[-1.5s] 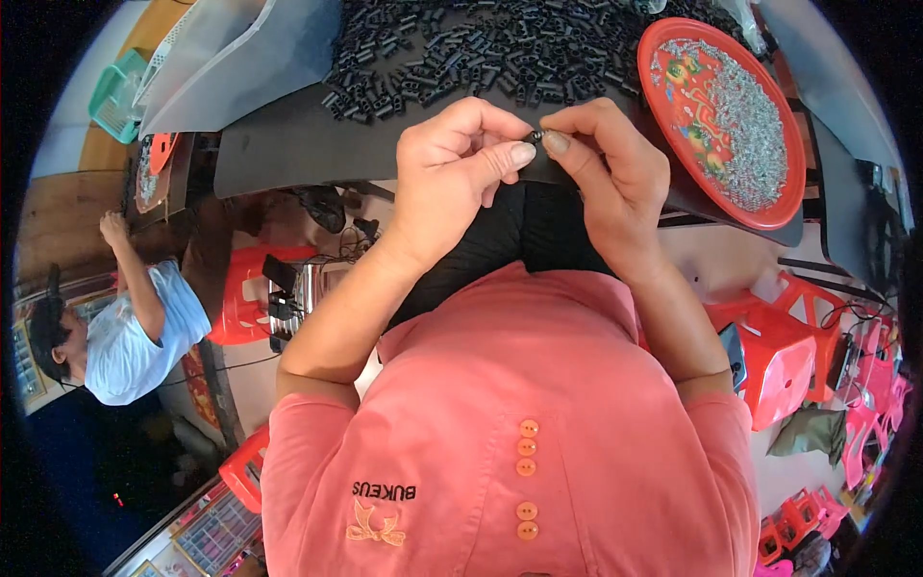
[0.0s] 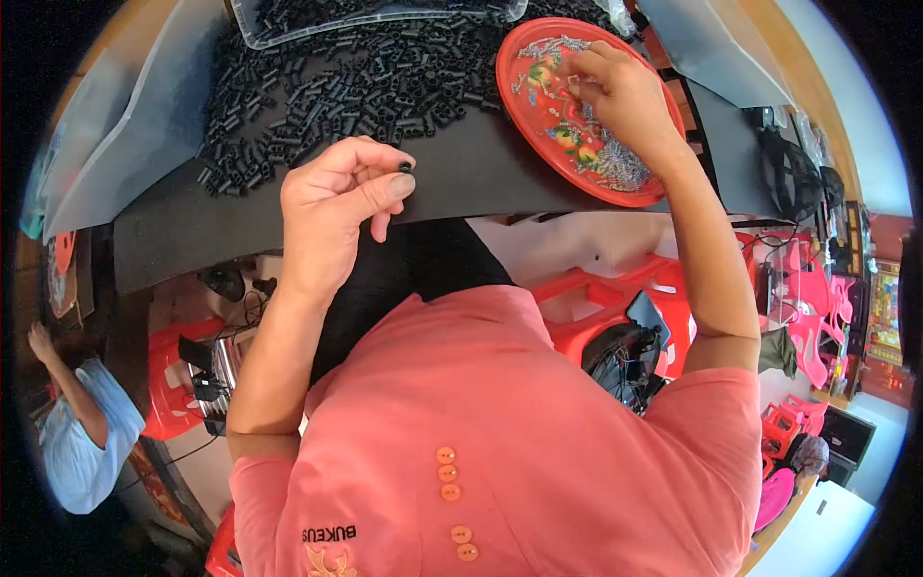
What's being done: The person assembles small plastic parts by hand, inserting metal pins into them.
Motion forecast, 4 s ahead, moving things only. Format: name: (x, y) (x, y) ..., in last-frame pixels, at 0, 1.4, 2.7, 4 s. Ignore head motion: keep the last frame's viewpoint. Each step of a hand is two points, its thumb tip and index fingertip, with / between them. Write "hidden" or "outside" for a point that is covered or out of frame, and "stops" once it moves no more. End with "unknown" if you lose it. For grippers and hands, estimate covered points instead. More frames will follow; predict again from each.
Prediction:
small black plastic tube: (405, 167) (344, 253) (292, 193) (307, 158)
left hand: (406, 175)/(407, 161) (346, 266)/(339, 252) (292, 202)/(295, 190) (310, 166)/(302, 155)
right hand: (574, 83)/(568, 70) (320, 111)/(301, 109) (284, 133)/(275, 122) (315, 146)/(312, 133)

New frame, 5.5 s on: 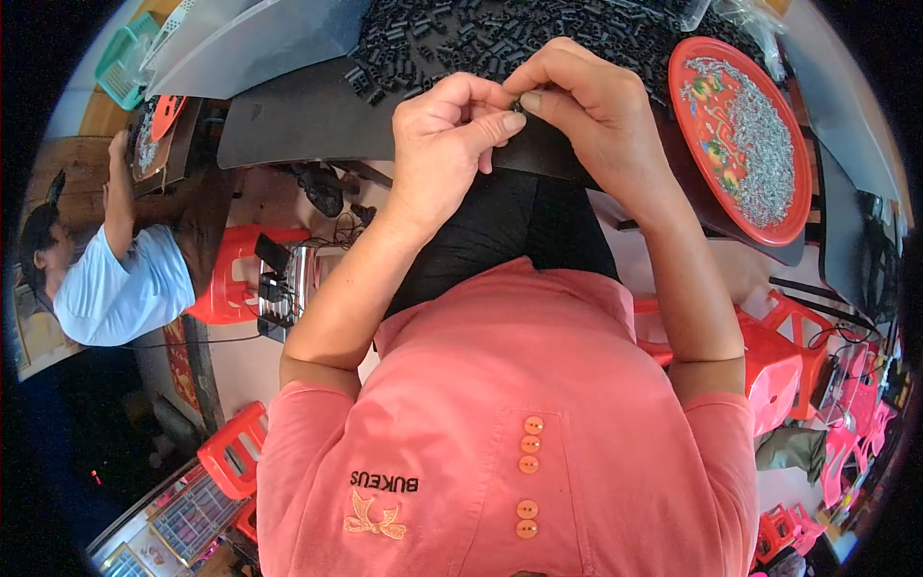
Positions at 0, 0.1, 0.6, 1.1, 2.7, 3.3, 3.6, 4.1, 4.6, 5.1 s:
small black plastic tube: (516, 110) (517, 110) (517, 111) (519, 116) (522, 105) (523, 111) (542, 120) hidden hidden hidden
left hand: (517, 114)/(511, 104) (518, 115)/(512, 105) (520, 122)/(513, 113) (521, 124)/(513, 113) (518, 108)/(520, 105) (514, 108)/(521, 111) (534, 121)/(533, 126) (415, 45)/(412, 38) (324, 298)/(328, 289) (374, 372)/(371, 369)
right hand: (530, 100)/(523, 91) (530, 98)/(523, 91) (537, 101)/(518, 91) (533, 112)/(516, 97) (530, 123)/(534, 92) (524, 125)/(533, 88) (528, 131)/(540, 99) (508, 167)/(526, 110) (491, 240)/(492, 222) (556, 245)/(557, 231)

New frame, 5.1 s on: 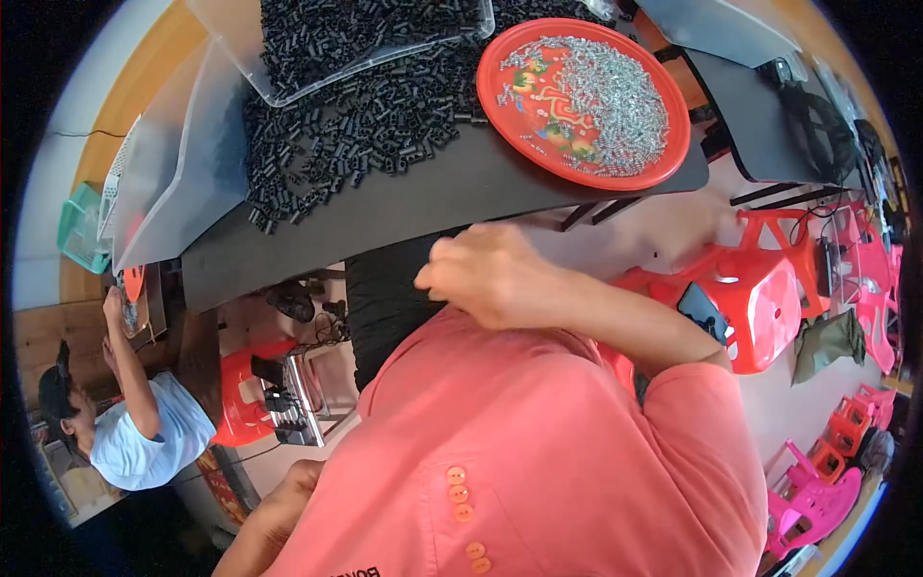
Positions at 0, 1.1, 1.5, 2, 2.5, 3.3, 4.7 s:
small metal spring: hidden hidden hidden (387, 201) (353, 200) hidden hidden
left hand: (360, 442)/(357, 440) (315, 425)/(311, 425) (288, 191)/(289, 180) (312, 190)/(303, 186) (353, 211)/(346, 212) (336, 207)/(337, 198) (347, 216)/(350, 201)
right hand: (445, 289)/(436, 279) (554, 84)/(545, 71) (435, 175)/(431, 174) (390, 193)/(388, 198) (357, 198)/(358, 196) (345, 200)/(339, 187) (341, 93)/(332, 85)

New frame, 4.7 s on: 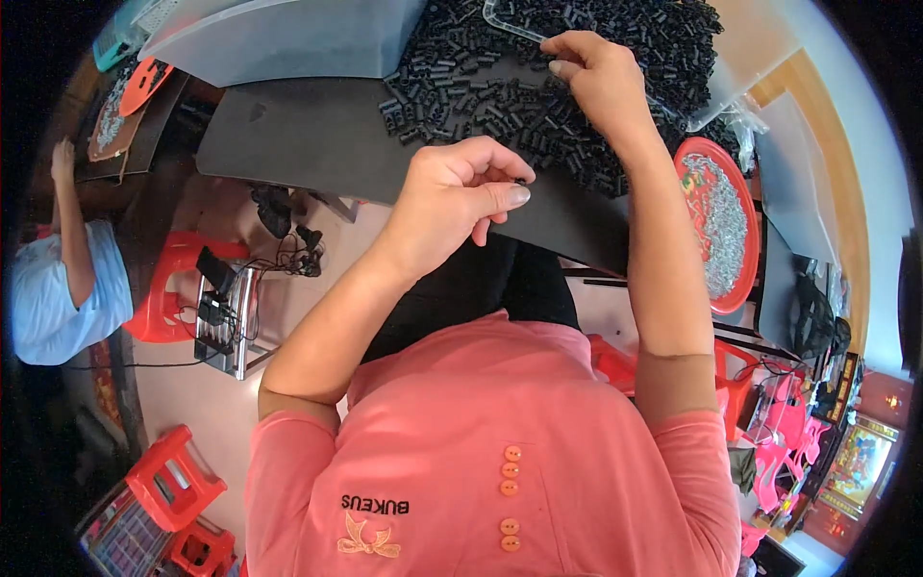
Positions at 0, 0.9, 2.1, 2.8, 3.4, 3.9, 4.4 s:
small black plastic tube: (521, 183) (522, 197) (517, 178) (511, 162) (512, 167) (514, 174) (518, 172)
left hand: (523, 193)/(529, 178) (521, 211)/(521, 199) (516, 189)/(519, 177) (511, 172)/(509, 157) (513, 175)/(510, 166) (510, 177)/(509, 169) (509, 167)/(512, 166)
right hand: (552, 65)/(545, 48) (505, 90)/(501, 75) (508, 78)/(504, 70) (529, 151)/(525, 136) (530, 160)/(520, 146) (524, 180)/(514, 163) (526, 186)/(540, 155)

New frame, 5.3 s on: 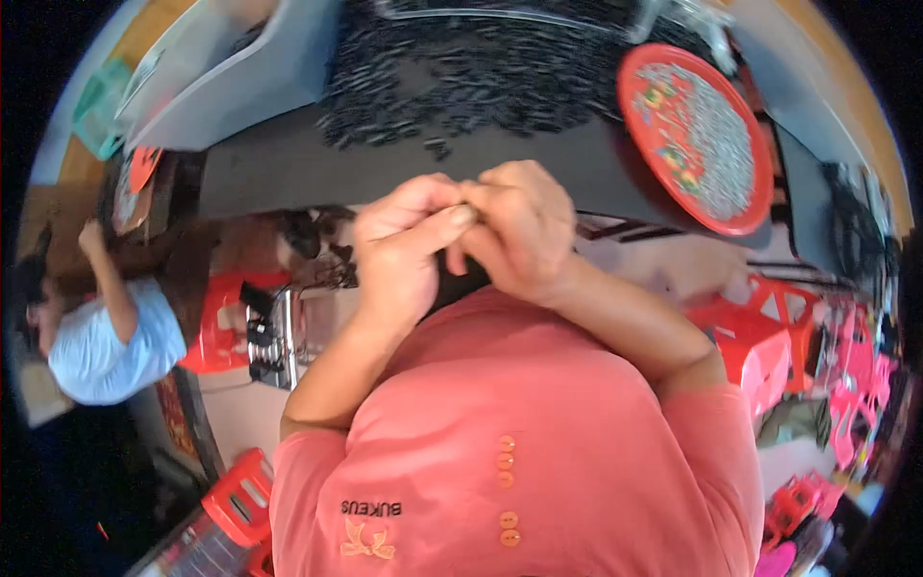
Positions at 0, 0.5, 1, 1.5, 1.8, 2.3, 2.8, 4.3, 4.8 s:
small black plastic tube: (299, 82) (219, 61) hidden hidden hidden hidden hidden hidden hidden
small black plastic tube: hidden hidden hidden (442, 143) (442, 143) (444, 147) (466, 160) (461, 157) (446, 160)
left hand: (465, 209)/(473, 205) (228, 80)/(231, 64) (378, 119)/(378, 107) (426, 154)/(423, 137) (420, 141)/(416, 134) (430, 152)/(429, 145) (451, 165)/(455, 156) (461, 164)/(464, 151) (447, 166)/(448, 155)
right hand: (456, 227)/(466, 194) (625, 138)/(627, 111) (676, 153)/(673, 137) (683, 151)/(677, 133) (674, 142)/(671, 130) (672, 139)/(670, 126) (641, 127)/(639, 117) (500, 150)/(510, 134) (468, 164)/(460, 152)

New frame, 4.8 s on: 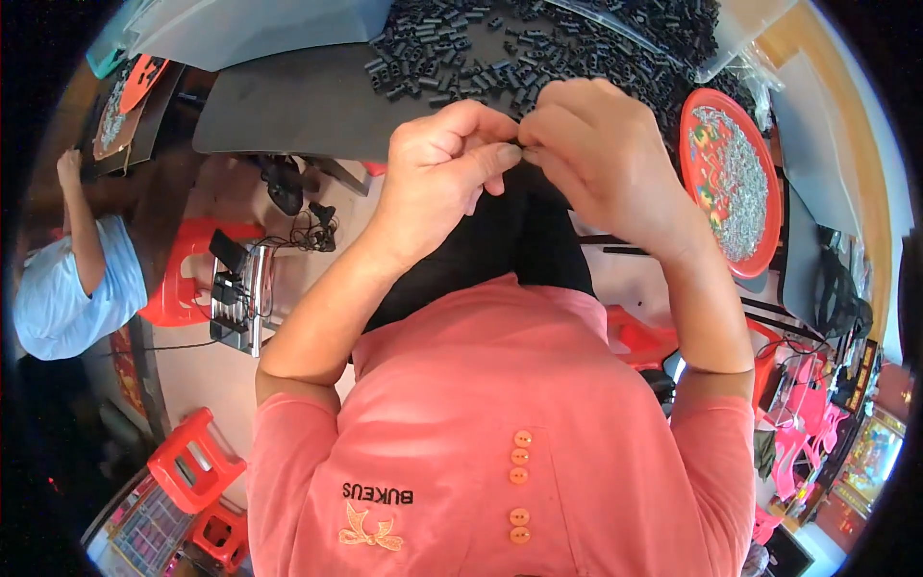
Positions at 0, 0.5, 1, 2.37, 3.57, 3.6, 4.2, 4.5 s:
small black plastic tube: (516, 144) (508, 130) (504, 122) (515, 89) (537, 132) (536, 133) (537, 145) (537, 147)
left hand: (513, 150)/(516, 140) (505, 138)/(509, 127) (502, 129)/(508, 119) (500, 91)/(505, 77) (535, 137)/(534, 125) (534, 138)/(533, 126) (528, 147)/(527, 140) (527, 148)/(524, 140)
right hand: (542, 156)/(542, 142) (550, 50)/(547, 41) (530, 50)/(525, 39) (541, 153)/(545, 132) (562, 125)/(553, 115) (561, 127)/(552, 115) (551, 144)/(545, 129) (542, 153)/(535, 137)

